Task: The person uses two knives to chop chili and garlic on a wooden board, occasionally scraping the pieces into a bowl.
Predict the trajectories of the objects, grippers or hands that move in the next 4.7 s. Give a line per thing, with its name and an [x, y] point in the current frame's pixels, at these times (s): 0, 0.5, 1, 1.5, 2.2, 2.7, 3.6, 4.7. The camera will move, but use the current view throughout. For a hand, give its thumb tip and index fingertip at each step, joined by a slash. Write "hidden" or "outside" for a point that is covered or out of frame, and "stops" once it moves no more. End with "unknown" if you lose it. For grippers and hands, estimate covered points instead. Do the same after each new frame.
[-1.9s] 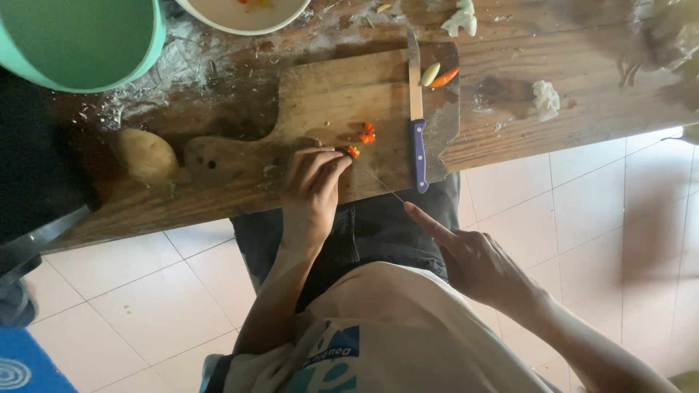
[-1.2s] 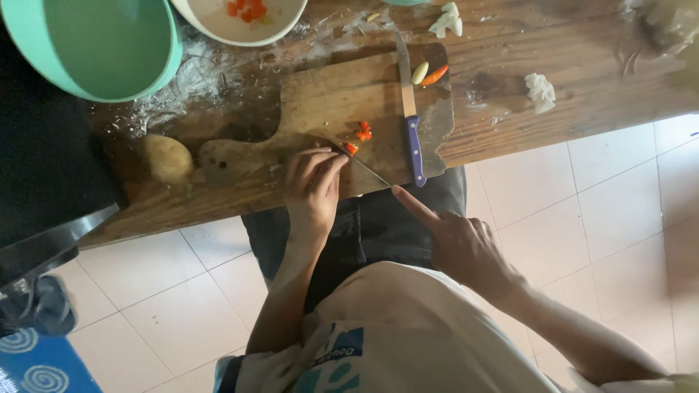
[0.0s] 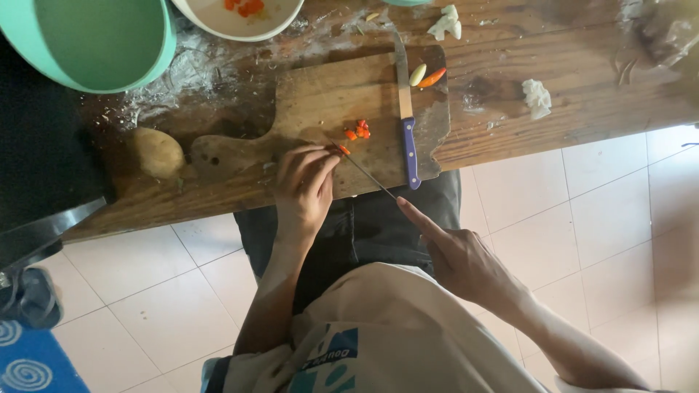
red-handled knife: [392, 195] [397, 198] [397, 193] [379, 185] [390, 186] [435, 172] [439, 185] [356, 194]
small purple-handled knife: [406, 111] [406, 111] [406, 111] [406, 111] [406, 111] [406, 111] [325, 164] [334, 185]
chopped red chili pieces: [348, 144] [347, 141] [347, 136] [348, 140] [357, 134] [361, 140] [361, 140] [333, 143]
left hand: [332, 160]/[335, 154] [333, 161]/[334, 153] [332, 158]/[335, 149] [328, 162]/[334, 154] [333, 158]/[336, 151] [360, 167]/[352, 155] [339, 202]/[321, 199] [348, 214]/[338, 199]
right hand: [427, 243]/[406, 193] [436, 242]/[410, 196] [441, 240]/[411, 187] [432, 240]/[391, 179] [419, 235]/[403, 184] [450, 242]/[455, 189] [451, 235]/[455, 191] [375, 267]/[369, 209]

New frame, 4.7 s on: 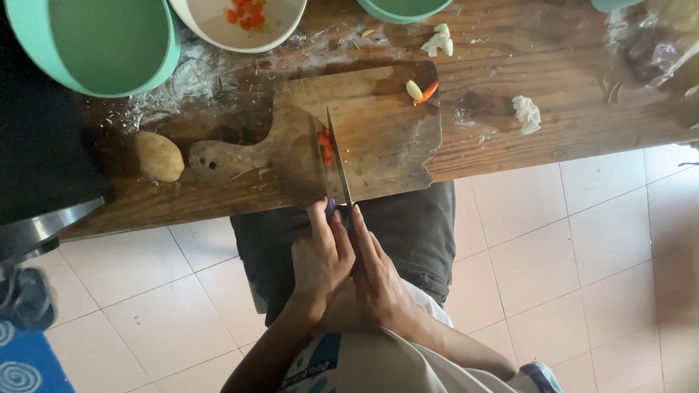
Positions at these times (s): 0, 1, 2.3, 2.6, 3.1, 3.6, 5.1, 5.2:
red-handled knife: [347, 196] [340, 188] [343, 201] [337, 213] [351, 207] [370, 183] [342, 190] [342, 190]
small purple-handled knife: [328, 189] [327, 191] [277, 179] [275, 176] [276, 179] [327, 175] stops
left hand: [339, 216]/[330, 201] [335, 210]/[326, 196] [287, 205]/[272, 189] [287, 200]/[273, 182] [282, 205]/[271, 188] [333, 202]/[327, 184] stops
right hand: [365, 269]/[360, 211] [356, 262]/[353, 209] [353, 247]/[354, 203] [353, 261]/[348, 211] [372, 257]/[365, 209] [382, 226]/[383, 182] [357, 231]/[355, 186] [357, 231]/[354, 185]

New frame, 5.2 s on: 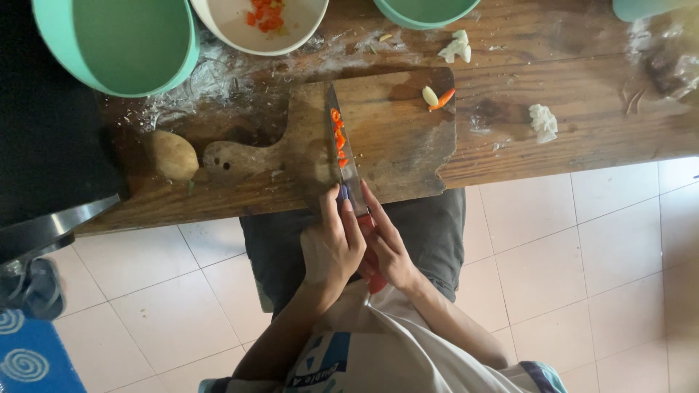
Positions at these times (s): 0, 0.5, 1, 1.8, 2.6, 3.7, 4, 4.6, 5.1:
red-handled knife: [354, 191] [358, 188] [335, 85] [334, 94] [424, 177] [432, 214] [472, 101] [435, 183] [455, 124]
small purple-handled knife: [341, 180] [328, 176] [324, 179] [314, 146] [315, 157] [295, 203] [290, 205] [295, 200] [301, 199]
chopped red chili pieces: [340, 138] [342, 133] [295, 3] hidden hidden hidden hidden hidden hidden
left hand: [350, 204]/[340, 185] [336, 203]/[326, 184] [331, 205]/[320, 186] [324, 178]/[313, 153] [317, 183]/[310, 163] [305, 231]/[296, 215] [298, 234]/[292, 215] [301, 231]/[296, 211] [305, 230]/[300, 211]
right hand: [367, 233]/[367, 187] [372, 236]/[369, 182] [350, 136]/[348, 67] [365, 161]/[347, 83] [444, 232]/[442, 176] [467, 236]/[440, 207] [519, 137]/[499, 107] [475, 193]/[453, 181] [479, 141]/[464, 126]

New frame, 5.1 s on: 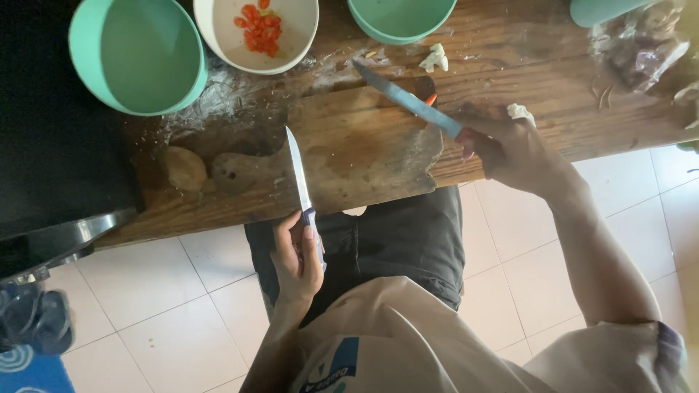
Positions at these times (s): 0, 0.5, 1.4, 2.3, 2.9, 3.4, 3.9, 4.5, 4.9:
red-handled knife: [441, 120] [424, 174] [459, 141] [476, 136] [498, 164] [485, 180] [527, 205] [476, 231] [495, 246]
small purple-handled knife: [306, 202] [300, 198] [301, 197] [317, 187] [306, 147] [297, 143] [295, 141] [375, 176] [411, 158]
left hand: [311, 230]/[305, 213] [306, 224]/[300, 209] [307, 225]/[300, 210] [323, 214]/[314, 198] [310, 175]/[297, 164] [305, 170]/[290, 164] [317, 167]/[296, 153] [379, 193]/[371, 178] [414, 170]/[410, 155]
right hand: [465, 134]/[449, 121] [457, 182]/[437, 167] [495, 150]/[480, 143] [507, 160]/[501, 148] [525, 188]/[517, 168] [516, 206]/[503, 180] [546, 243]/[538, 233] [485, 264]/[475, 272] [501, 283]/[498, 294]

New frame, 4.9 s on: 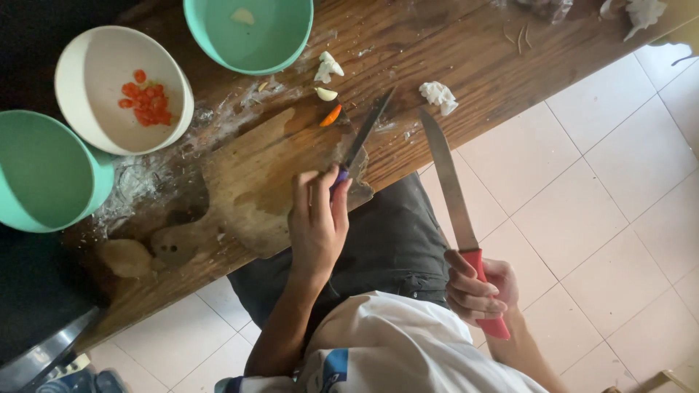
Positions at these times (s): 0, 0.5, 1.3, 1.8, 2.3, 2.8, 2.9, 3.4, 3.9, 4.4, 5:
red-handled knife: [461, 225] [477, 181] [448, 182] [438, 189] [388, 220] [372, 227] [373, 230] [379, 232] [374, 224] stops
small purple-handled knife: [348, 163] [344, 187] [241, 163] stops
orange-red chili pepper: [331, 116] [331, 116] [331, 116] [314, 156] [295, 177] [293, 177] [293, 177] [286, 175] stops
left hand: [346, 179]/[334, 167] [333, 203]/[341, 205] [332, 138]/[318, 127] [319, 162]/[311, 150] [306, 183]/[298, 178] [301, 186]/[296, 182] [301, 187]/[296, 181] [299, 185]/[292, 183] stops
right hand: [476, 262]/[474, 274] [484, 212]/[480, 207] [458, 224]/[453, 210] [448, 227]/[445, 216] [405, 250]/[400, 231] [400, 262]/[383, 233] [401, 265]/[384, 234] [408, 271]/[389, 236] [413, 273]/[381, 226] [414, 271]/[374, 225] [418, 262]/[377, 221]

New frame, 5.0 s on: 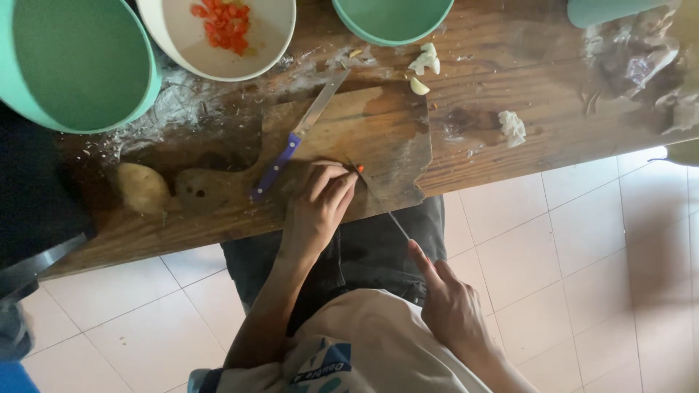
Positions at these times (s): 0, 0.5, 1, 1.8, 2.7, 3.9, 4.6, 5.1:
red-handled knife: [404, 234] [410, 230] [405, 239] [407, 227] [399, 216] [406, 237] [397, 217] [393, 217]
right hand: [435, 286]/[412, 237] [432, 273]/[420, 233] [425, 282]/[415, 244] [432, 267]/[413, 228] [440, 271]/[413, 221] [431, 281]/[417, 238] [433, 264]/[409, 217] [433, 268]/[408, 220]

